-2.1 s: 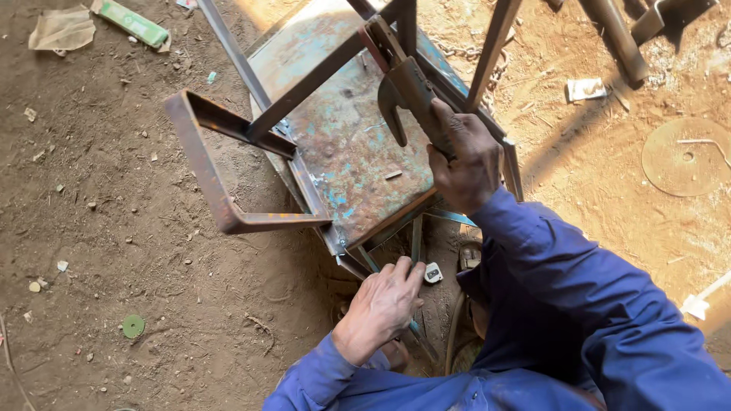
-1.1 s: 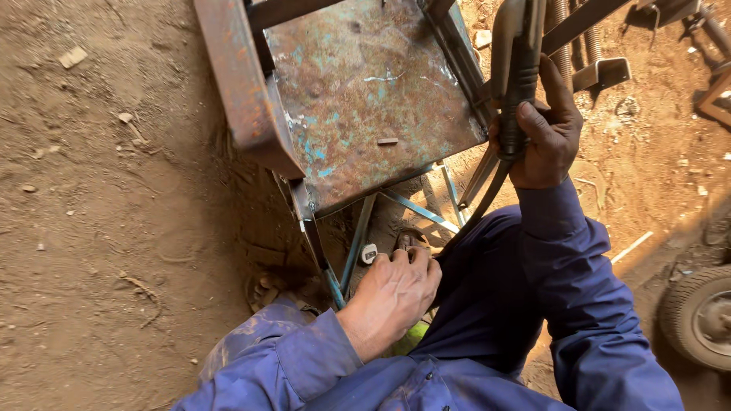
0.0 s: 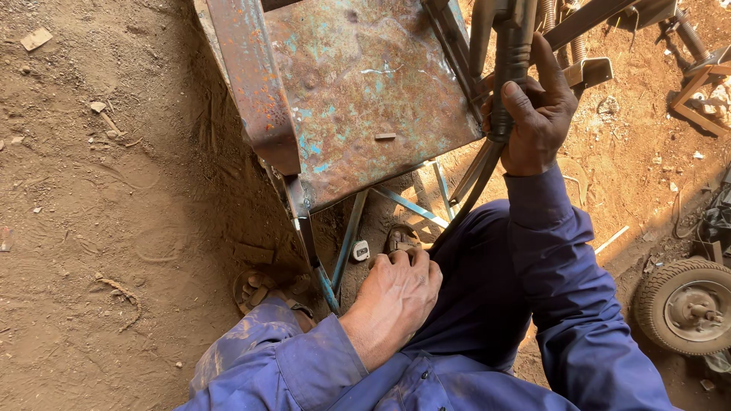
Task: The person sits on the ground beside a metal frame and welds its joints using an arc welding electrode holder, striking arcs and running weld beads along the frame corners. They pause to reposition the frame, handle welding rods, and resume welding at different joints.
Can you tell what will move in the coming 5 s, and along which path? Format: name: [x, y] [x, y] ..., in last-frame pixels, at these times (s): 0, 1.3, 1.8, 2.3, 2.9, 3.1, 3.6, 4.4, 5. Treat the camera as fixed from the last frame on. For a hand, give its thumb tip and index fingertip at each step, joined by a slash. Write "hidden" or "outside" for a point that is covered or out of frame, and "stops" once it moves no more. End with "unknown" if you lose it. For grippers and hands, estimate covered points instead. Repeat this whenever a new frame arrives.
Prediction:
welding electrode holder with cable: [513, 46] [509, 48] [506, 44] [504, 39] [428, 77] [442, 74] [651, 126] [583, 291] [537, 297]
left hand: [427, 293]/[424, 265] [420, 296]/[423, 264] [418, 296]/[424, 263] [419, 293]/[421, 262] [405, 285]/[412, 259] [400, 285]/[407, 260] [390, 280]/[398, 261] [392, 302]/[400, 263] [367, 165]/[367, 167]
right hand: [508, 87]/[540, 36] [500, 93]/[533, 46] [497, 87]/[532, 38] [498, 84]/[528, 36] [443, 137]/[469, 92] [452, 137]/[479, 94] [603, 153]/[678, 137] [572, 293]/[583, 297] [507, 290]/[525, 290]

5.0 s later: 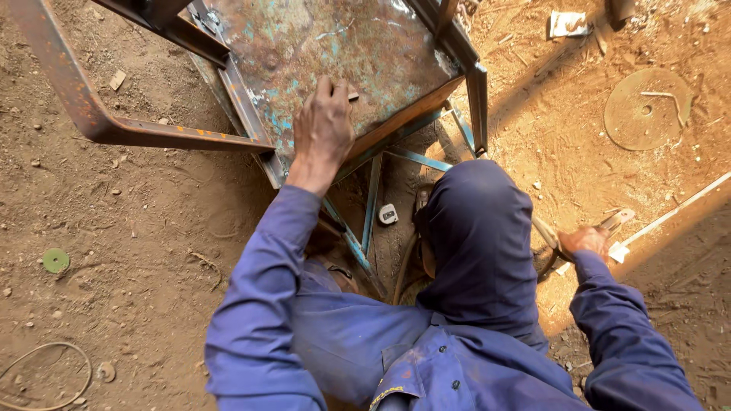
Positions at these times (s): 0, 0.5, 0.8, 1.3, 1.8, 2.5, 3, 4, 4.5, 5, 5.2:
small chalk-like stick: [352, 96] [380, 124] [337, 176] [331, 75] [303, 75] [307, 83] [310, 81] [323, 97] [305, 69] [335, 68] [337, 60]
left hand: [337, 101]/[340, 104] [372, 122]/[368, 129] [337, 178]/[328, 177] [379, 311]/[387, 285] [348, 261]/[346, 233] [354, 263]/[347, 236] [351, 265]/[348, 236] [351, 265]/[348, 235] [349, 266]/[348, 233] [352, 267]/[352, 234] [354, 264]/[354, 231]
right hand: [556, 226]/[582, 224] [414, 135]/[409, 116] [345, 171]/[338, 163] [331, 66]/[329, 67] [301, 75]/[301, 70] [312, 74]/[312, 76] [315, 72]/[315, 74] [324, 82]/[324, 87] [313, 56]/[319, 69] [335, 64]/[338, 65] [340, 55]/[338, 56]

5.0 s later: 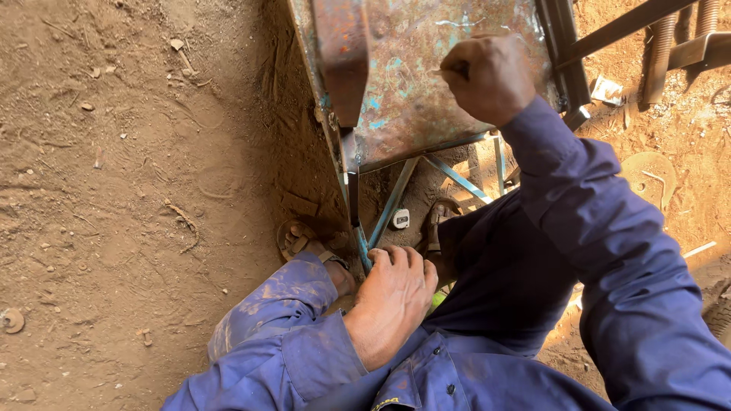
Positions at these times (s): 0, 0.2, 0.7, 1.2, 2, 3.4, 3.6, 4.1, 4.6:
small chalk-like stick: [439, 72] [438, 62] [421, 69] [425, 70] [443, 81] [405, 45] [402, 53] [409, 112] [387, 148]
left hand: [410, 291]/[417, 255] [412, 287]/[419, 252] [409, 286]/[416, 251] [409, 286]/[416, 253] [408, 285]/[416, 252] [385, 256]/[404, 213] [402, 253]/[424, 213] [416, 195]/[412, 176] [389, 161]/[374, 141]
right hand: [443, 68]/[444, 70] [446, 59]/[442, 59] [432, 63]/[430, 69] [442, 61]/[439, 69] [452, 68]/[450, 73] [425, 58]/[406, 57] [411, 64]/[406, 59] [401, 123]/[406, 116] [401, 150]/[400, 142]

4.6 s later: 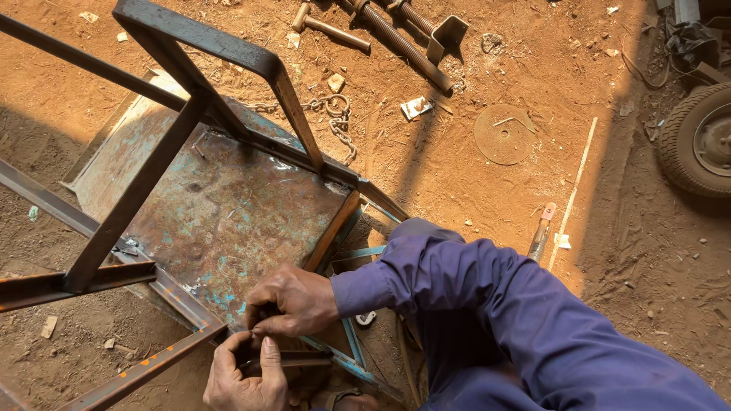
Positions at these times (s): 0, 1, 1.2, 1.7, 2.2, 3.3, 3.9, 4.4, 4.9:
left hand: [269, 337]/[246, 335] [262, 343]/[247, 337] [268, 345]/[249, 334] [270, 344]/[251, 335] [270, 342]/[251, 334] [266, 346]/[236, 329] stops

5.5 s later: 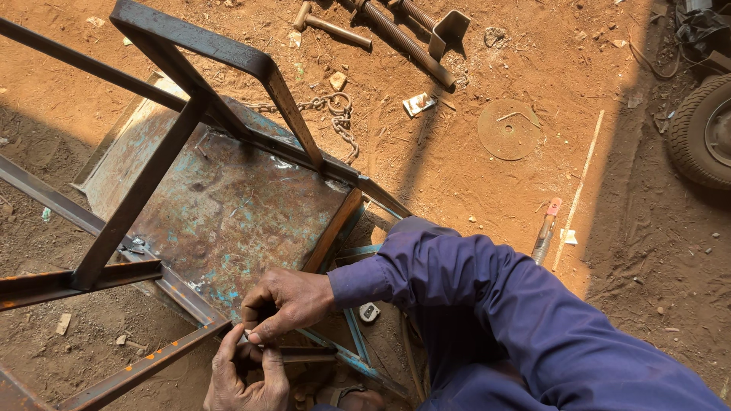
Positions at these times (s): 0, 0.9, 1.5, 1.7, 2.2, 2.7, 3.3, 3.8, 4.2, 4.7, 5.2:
small chalk-like stick: [249, 335] [248, 335] [249, 337] [250, 336] [254, 338] [270, 331] [276, 329] [285, 326] [293, 299] [302, 272] [285, 280]
left hand: [270, 341]/[236, 325] [268, 342]/[238, 325] [270, 344]/[236, 328] [270, 344]/[238, 328] [274, 348]/[243, 327] [287, 345]/[256, 321] [293, 344]/[263, 321] [297, 337]/[272, 314] [316, 338]/[291, 318] [369, 373]/[359, 351] [382, 370]/[365, 349]
right hand: [255, 344]/[255, 337] [255, 344]/[253, 337] [257, 347]/[254, 340] [258, 346]/[256, 339] [261, 348]/[260, 339] [274, 342]/[275, 329] [283, 335]/[289, 322] [290, 331]/[304, 313] [304, 313]/[301, 306] [302, 276]/[296, 277] [286, 282]/[281, 280]

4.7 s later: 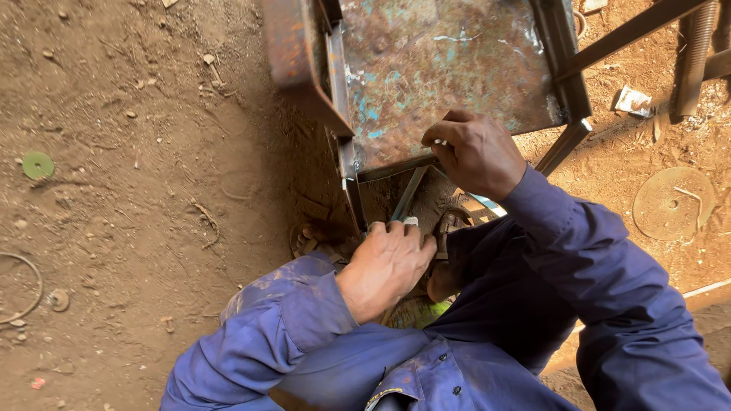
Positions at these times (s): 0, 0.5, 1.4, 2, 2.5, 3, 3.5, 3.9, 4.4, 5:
small chalk-like stick: [440, 142] [407, 134] [391, 143] [385, 141] [393, 152] [395, 136] [394, 134] [405, 143] [402, 128] [413, 134]
right hand: [438, 145]/[429, 141] [406, 137]/[403, 131] [392, 142]/[396, 138] [388, 141]/[391, 138] [395, 149]/[397, 147] [399, 133]/[398, 131] [401, 128]/[401, 127] [415, 134]/[410, 136] [410, 122]/[411, 123] [422, 123]/[421, 127]

